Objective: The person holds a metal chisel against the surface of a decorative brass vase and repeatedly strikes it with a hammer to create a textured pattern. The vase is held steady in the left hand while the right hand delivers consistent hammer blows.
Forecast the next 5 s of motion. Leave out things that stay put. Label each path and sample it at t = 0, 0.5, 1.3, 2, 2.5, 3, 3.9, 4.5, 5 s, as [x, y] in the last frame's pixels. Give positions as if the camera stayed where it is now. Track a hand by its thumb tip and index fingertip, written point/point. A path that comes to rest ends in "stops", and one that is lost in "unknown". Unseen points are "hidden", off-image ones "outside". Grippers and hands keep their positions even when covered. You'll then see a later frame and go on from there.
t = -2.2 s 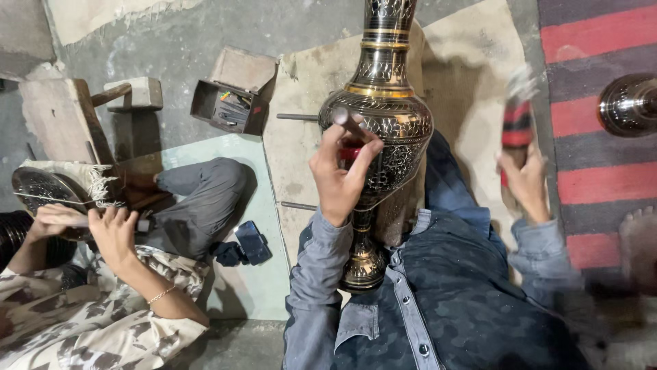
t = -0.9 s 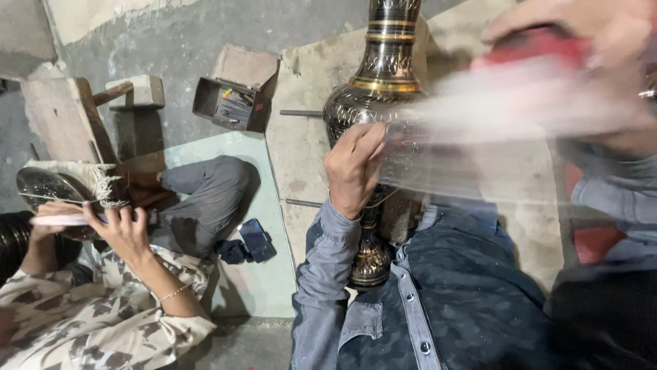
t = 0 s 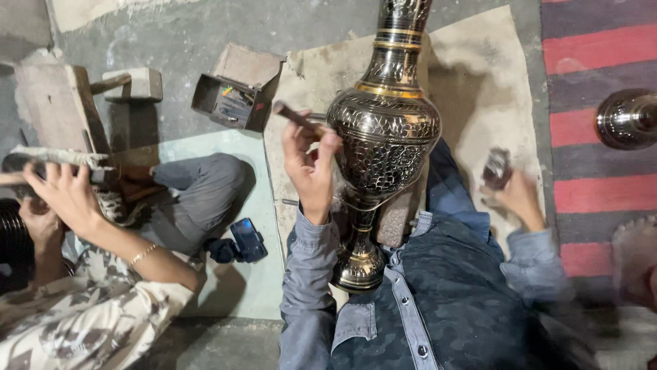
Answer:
metal chisel: [301, 118] [369, 163] [370, 171] [371, 177] [378, 179] [379, 184] [388, 192] [368, 204] [370, 210]
red, black and white taped hammer stick: [497, 170] [513, 109] [455, 157] [489, 169] [533, 157] [522, 163] [549, 149] [483, 181] [487, 167]
left hand: [329, 134]/[306, 111] [377, 166]/[368, 151] [365, 188]/[357, 171] [363, 188]/[357, 172] [366, 190]/[364, 176] [368, 193]/[366, 178] [373, 203]/[374, 186] [370, 208]/[377, 195] [369, 216]/[365, 198]
right hand: [471, 184]/[485, 168] [481, 143]/[511, 116] [464, 139]/[467, 124] [443, 167]/[451, 139] [463, 146]/[467, 123] [478, 154]/[479, 136] [484, 164]/[491, 134] [517, 174]/[525, 159] [527, 161]/[539, 153]

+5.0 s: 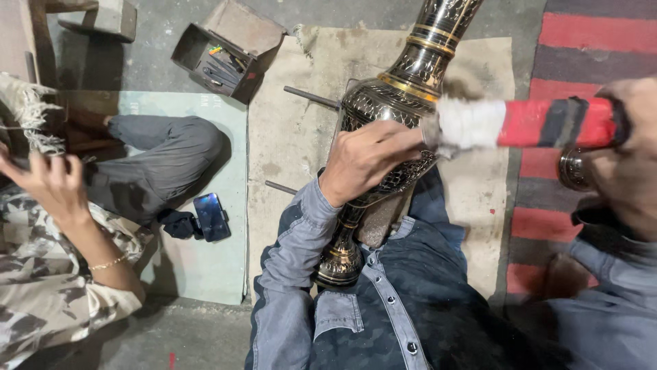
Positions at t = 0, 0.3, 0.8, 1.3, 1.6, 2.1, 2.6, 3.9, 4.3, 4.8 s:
metal chisel: [422, 145] [425, 148] [426, 143] [300, 91] [379, 115] [394, 118] [409, 121] [427, 115] [434, 113] [443, 112]
red, black and white taped hammer stick: [539, 123] [579, 123] [533, 128] [475, 177] [502, 135] [498, 101] [569, 93] [557, 70] [509, 98] [594, 64]
left hand: [415, 155]/[424, 128] [410, 157]/[418, 133] [400, 154]/[413, 130] [330, 113]/[318, 87] [380, 143]/[381, 111] [393, 144]/[400, 116] [394, 140]/[401, 108] [405, 136]/[412, 106] [404, 130]/[408, 110] [418, 129]/[431, 98]
right hand: [584, 118]/[605, 107] [552, 108]/[569, 98] [523, 119]/[539, 111] [451, 167]/[459, 159] [477, 147]/[483, 142] [527, 89]/[556, 71] [515, 82]/[534, 70] [527, 77]/[532, 55] [520, 93]/[530, 68] [546, 68]/[563, 47]

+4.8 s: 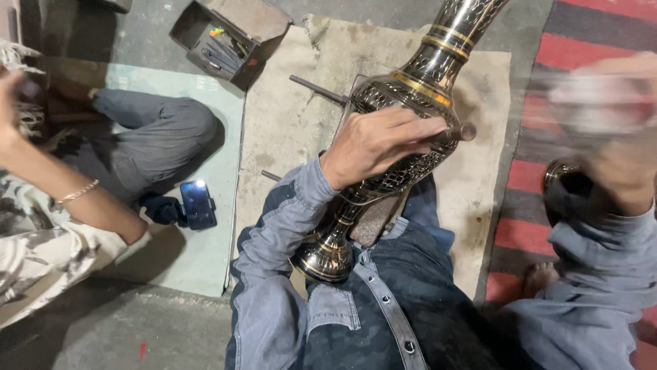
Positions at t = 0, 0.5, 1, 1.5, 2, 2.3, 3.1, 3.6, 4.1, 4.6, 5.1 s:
metal chisel: [456, 134] [451, 131] [458, 134] [415, 96] [458, 121] [469, 127] [472, 128] [475, 133] [473, 124] [478, 133] [484, 129]
red, black and white taped hammer stick: [604, 105] [630, 121] [631, 131] [468, 181] [613, 121] [634, 110] [642, 121] [643, 115] [624, 125] outside [618, 102]
left hand: [428, 148]/[447, 119] [428, 147]/[441, 117] [427, 146]/[443, 121] [414, 128]/[412, 86] [438, 140]/[457, 107] [441, 144]/[463, 109] [443, 145]/[468, 110] [443, 149]/[465, 117] [445, 145]/[467, 108] [447, 150]/[471, 117] [452, 144]/[476, 110]
right hand: [557, 102]/[576, 85] [551, 119]/[573, 97] [561, 124]/[586, 111] [444, 184]/[456, 185] [613, 103]/[647, 71] [591, 106]/[595, 92] [563, 106]/[589, 93] [579, 106]/[600, 105] [636, 117]/[647, 95] [588, 101]/[618, 92] [568, 102]/[595, 90]

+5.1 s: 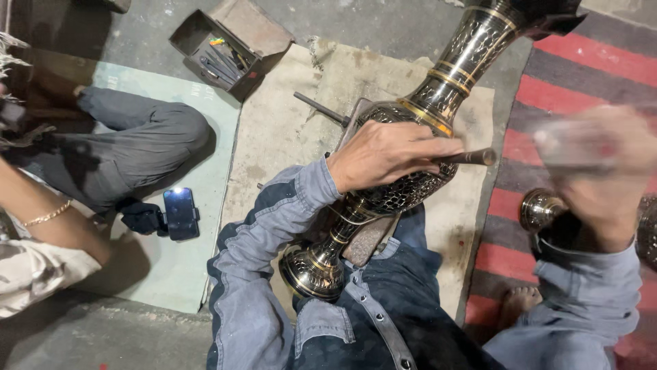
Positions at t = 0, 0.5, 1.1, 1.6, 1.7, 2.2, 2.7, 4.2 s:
metal chisel: [466, 158] [468, 159] [457, 164] [452, 151] [455, 154] [465, 160] [457, 137] [463, 149]
red, black and white taped hammer stick: [580, 144] [607, 144] [564, 168] [556, 156] [518, 140] [629, 163] [610, 131] [633, 126]
left hand: [436, 169]/[460, 140] [436, 169]/[462, 143] [428, 168]/[463, 151] [431, 169]/[455, 142] [432, 166]/[456, 139] [433, 169]/[463, 146] [436, 157]/[453, 121] [434, 161]/[456, 132]
right hand: [539, 140]/[561, 132] [545, 137]/[564, 133] [581, 164]/[604, 147] [545, 165]/[568, 151] [571, 151]/[572, 136] [573, 144]/[600, 135] [597, 120]/[604, 122] [584, 131]/[591, 107]

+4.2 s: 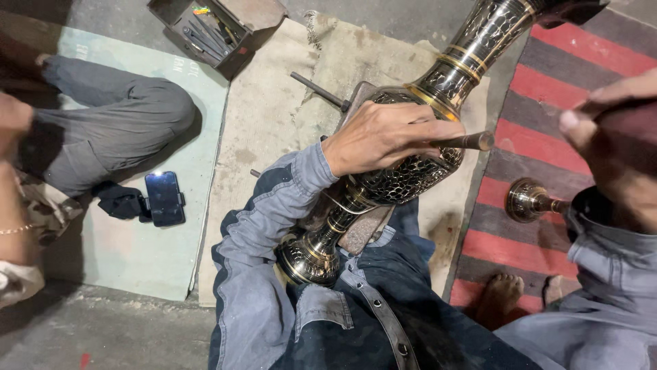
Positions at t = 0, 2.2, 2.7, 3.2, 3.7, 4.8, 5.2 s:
engraved black and brass vase: [417, 109] [417, 109] [417, 109] [412, 164] [444, 131] [457, 95] [457, 95]
metal chisel: [464, 142] [280, 93] [241, 211] [262, 254] [261, 171] [422, 111] [447, 124]
red, black and white taped hammer stick: [631, 128] [485, 190] [417, 211] [417, 211] [417, 211] [561, 162] [622, 125]
left hand: [434, 152]/[459, 125] [308, 97]/[303, 84] [250, 210]/[248, 200] [259, 256]/[260, 240] [260, 170]/[273, 169] [418, 135]/[438, 94] [421, 142]/[448, 109]
right hand: [578, 129]/[589, 105] [473, 172]/[469, 172] [476, 133]/[474, 132] [473, 48]/[431, 37] [448, 45]/[456, 20] [500, 158]/[516, 142] [538, 117]/[564, 101]

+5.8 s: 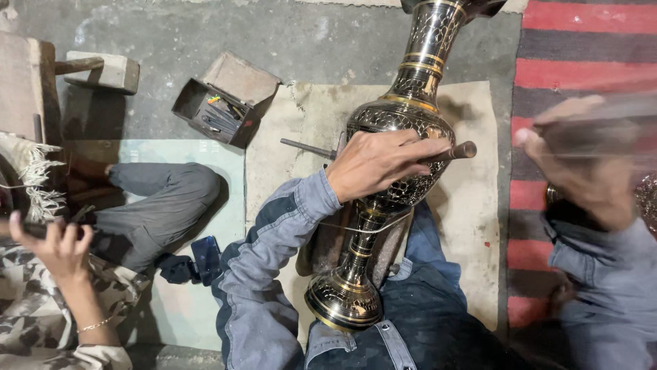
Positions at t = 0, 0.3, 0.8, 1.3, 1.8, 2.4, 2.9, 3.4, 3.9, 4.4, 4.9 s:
metal chisel: [450, 153] [453, 156] [455, 158] [381, 112] [433, 131] [439, 137] [439, 136] [439, 133] [443, 137] [444, 136] [456, 142]
red, black and white taped hammer stick: [606, 125] [561, 142] [613, 149] [449, 227] [557, 110] [608, 98] [531, 94] [616, 89] [605, 82] [545, 107] [569, 116]
left hand: [426, 172]/[446, 140] [429, 173]/[450, 142] [427, 176]/[449, 147] [388, 144]/[381, 103] [421, 160]/[430, 122] [424, 163]/[433, 124] [425, 165]/[434, 124] [425, 160]/[434, 122] [427, 163]/[438, 123] [425, 162]/[438, 125] [430, 165]/[445, 129]
right hand: [529, 133]/[543, 114] [528, 143]/[553, 127] [555, 155]/[571, 145] [430, 228]/[438, 220] [544, 119]/[577, 96] [533, 102]/[564, 89] [542, 96]/[555, 89] [532, 99]/[559, 84] [531, 106]/[544, 105] [544, 112]/[553, 100] [543, 117]/[559, 110]

